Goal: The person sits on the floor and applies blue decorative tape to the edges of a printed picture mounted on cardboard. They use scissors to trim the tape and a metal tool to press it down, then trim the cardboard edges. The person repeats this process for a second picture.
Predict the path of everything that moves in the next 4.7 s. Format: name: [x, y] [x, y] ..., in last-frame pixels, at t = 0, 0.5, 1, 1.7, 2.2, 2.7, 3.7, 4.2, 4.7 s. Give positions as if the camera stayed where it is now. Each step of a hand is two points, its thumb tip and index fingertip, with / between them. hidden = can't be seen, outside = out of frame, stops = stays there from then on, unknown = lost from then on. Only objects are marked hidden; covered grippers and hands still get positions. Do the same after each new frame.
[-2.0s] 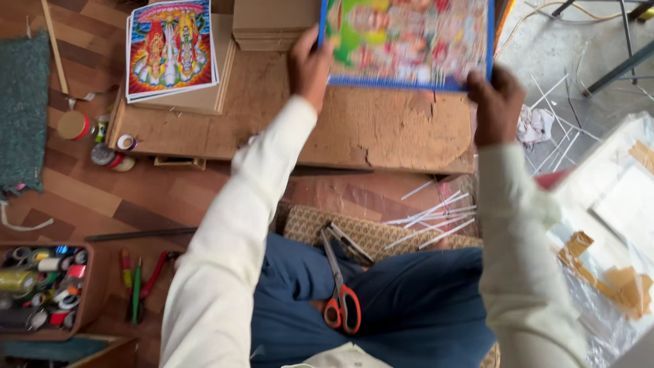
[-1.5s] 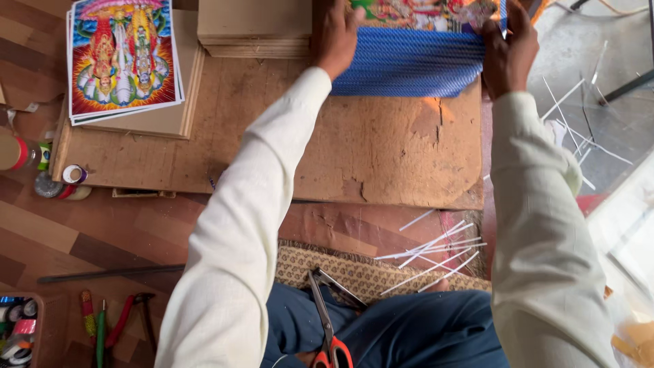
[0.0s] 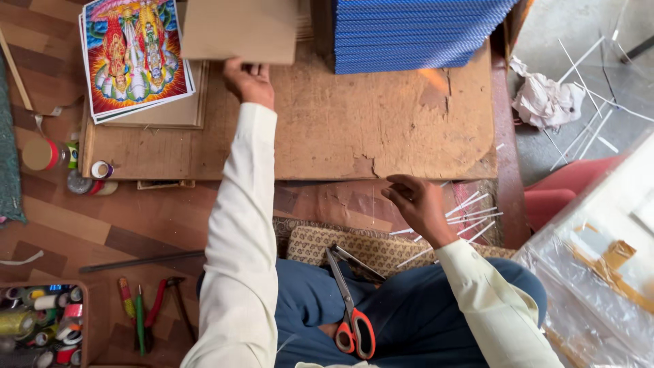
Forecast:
brown cardboard sheet: [241, 26] [207, 93] [347, 180] [352, 159] [362, 153] stops
colourful deity print with pink lotus: [135, 51] [135, 51] [135, 51] [135, 51] [135, 51] [203, 98] [334, 189] [354, 193] [358, 175]
orange-handled scissors: [349, 307] [349, 307] [349, 307] [349, 307] [349, 307] [349, 307] [349, 307] [349, 307] [355, 319]
left hand: [232, 39]/[236, 35] [196, 169]/[177, 151] [295, 194]/[254, 173] [312, 230]/[278, 211] [184, 149]/[132, 113] unknown
right hand: [386, 192]/[391, 180] [410, 192]/[430, 161] [394, 248]/[390, 231] [348, 263]/[346, 258] [348, 239]/[351, 242] [338, 234]/[346, 240] [394, 269]/[373, 264] [392, 273]/[389, 267] outside/[360, 366]

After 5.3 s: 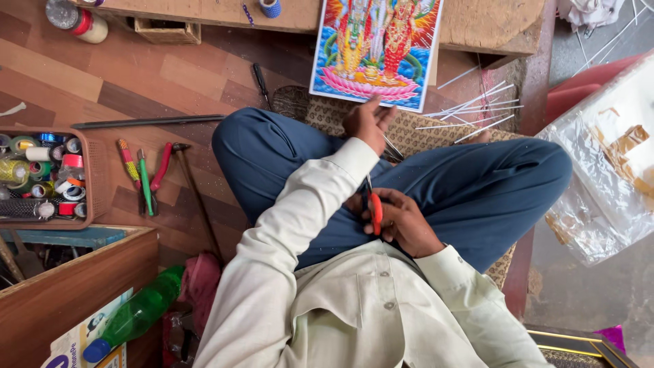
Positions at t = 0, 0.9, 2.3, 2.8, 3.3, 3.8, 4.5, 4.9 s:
colourful deity print with pink lotus: [376, 43] [381, 33] [373, 31] [373, 45] [372, 57] stops
orange-handled scissors: [372, 199] [374, 197] [371, 192] [418, 175] [417, 157] stops
left hand: [379, 94]/[378, 91] [393, 87]/[391, 86] [376, 80]/[375, 79] [387, 91]/[387, 92] [404, 96]/[405, 93] [405, 103]/[405, 98] stops
right hand: [377, 204]/[371, 193] [368, 198]/[361, 190] [370, 196]/[362, 191] [417, 186]/[402, 182] [410, 160]/[397, 163] [403, 163]/[398, 160] [398, 166]/[395, 160] [397, 169]/[396, 161]

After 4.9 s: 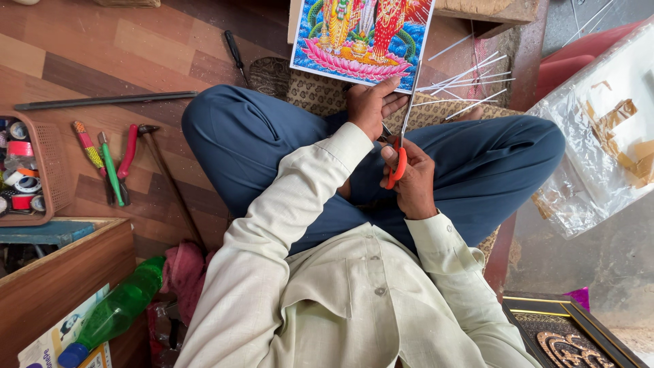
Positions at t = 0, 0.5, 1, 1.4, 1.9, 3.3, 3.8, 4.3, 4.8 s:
colourful deity print with pink lotus: [362, 29] [364, 26] [369, 26] [375, 28] stops
orange-handled scissors: [402, 138] [409, 119] [411, 116] [417, 110] [419, 103] [434, 78] [438, 69] [442, 57] [449, 47]
left hand: [395, 79]/[394, 73] [394, 83]/[393, 74] [397, 87]/[396, 80] [399, 92]/[397, 85] [398, 97]/[395, 86] [396, 110]/[395, 95] [396, 111]/[395, 97] [397, 111]/[396, 98] [395, 114]/[394, 102]
right hand: [386, 150]/[385, 141] [399, 123]/[391, 124] [402, 119]/[394, 124] [408, 110]/[400, 120] [411, 103]/[405, 120] [424, 75]/[417, 93] [427, 66]/[421, 85] [433, 54]/[429, 77] [437, 47]/[430, 65]

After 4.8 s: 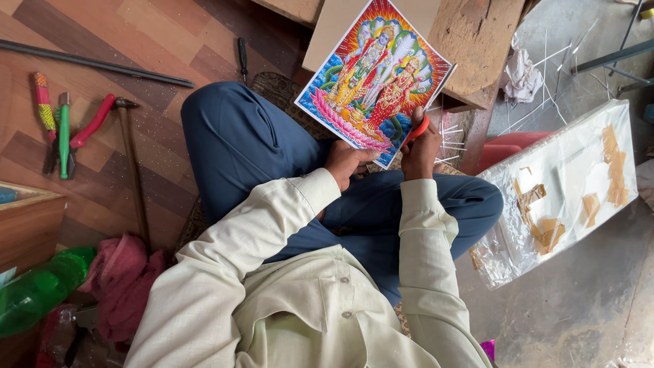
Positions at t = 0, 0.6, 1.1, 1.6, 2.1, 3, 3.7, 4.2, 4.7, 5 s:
brown cardboard sheet: [332, 26] [332, 26] [332, 26] [413, 30] [400, 33] [400, 47] [409, 43] [376, 44] [417, 91] [417, 91]
colourful deity print with pink lotus: [374, 82] [368, 35] [374, 40] [380, 33] [379, 32] [390, 45] [410, 42] [380, 43] [365, 59] [359, 62]
orange-handled scissors: [425, 112] [352, 189] [337, 192] stops
left hand: [377, 154]/[377, 144] [384, 105]/[381, 108] [306, 80]/[316, 44] [320, 68]/[327, 41] [321, 73]/[324, 45] [334, 96]/[340, 80] [359, 75]/[354, 56] [321, 43]/[292, 20] [351, 106]/[346, 105] [380, 114]/[379, 118]
right hand: [421, 109]/[412, 121] [347, 207]/[358, 195] [383, 128]/[404, 97] [389, 111]/[403, 89] [387, 112]/[402, 92] [414, 101]/[431, 80] [396, 111]/[397, 111] [402, 108]/[410, 103] [398, 128]/[400, 124] [323, 207]/[341, 205]

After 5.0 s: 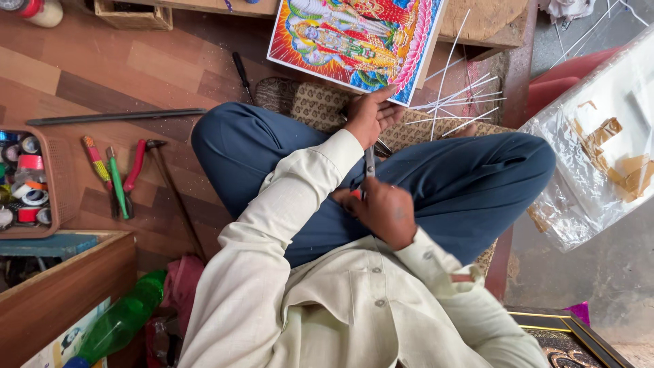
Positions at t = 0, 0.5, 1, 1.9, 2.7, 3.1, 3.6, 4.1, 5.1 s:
colourful deity print with pink lotus: [358, 37] [354, 35] [352, 37] [358, 51] [360, 49] [367, 47] stops
orange-handled scissors: [369, 176] [378, 179] [407, 164] [404, 156] [402, 157] [410, 143] [410, 141] [414, 134] [421, 120]
left hand: [393, 87]/[395, 91] [394, 87]/[391, 82] [397, 88]/[392, 81] [402, 100]/[399, 92] [403, 100]/[399, 92] [404, 103]/[402, 96] [405, 106]/[404, 101] [405, 106]/[403, 94] [405, 108]/[401, 100]
right hand: [351, 199]/[369, 193] [382, 191]/[379, 187] [405, 166]/[389, 166] [389, 158]/[386, 155] [384, 160]/[385, 156] [396, 142]/[391, 146] [395, 139]/[392, 143] [403, 129]/[397, 134] [414, 110]/[410, 126]

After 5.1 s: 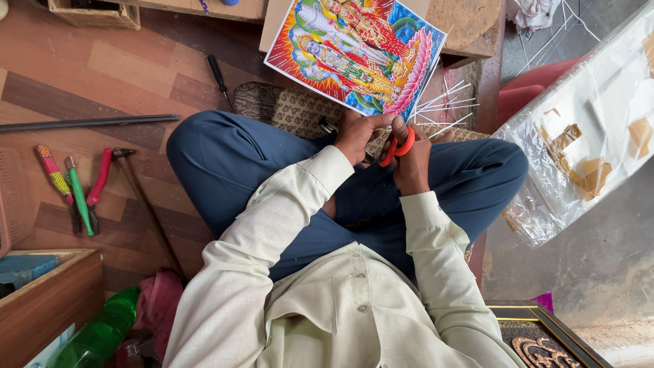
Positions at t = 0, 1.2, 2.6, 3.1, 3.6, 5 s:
brown cardboard sheet: [274, 22] [274, 22] [274, 22] [274, 22] [274, 22] [402, 27]
colourful deity print with pink lotus: [355, 55] [357, 53] [341, 31] [348, 26] [341, 16] [368, 14]
orange-handled scissors: [405, 128] [416, 105] [373, 191] [357, 191] stops
left hand: [389, 116]/[385, 108] [389, 121]/[385, 102] [375, 94]/[375, 104] [378, 84]/[367, 66] [325, 77]/[296, 49] [313, 85]/[311, 51]
right hand: [400, 119]/[396, 134] [409, 94]/[409, 115] [354, 203]/[386, 180] [394, 156]/[392, 138] [435, 88]/[453, 77] [399, 101]/[409, 78]

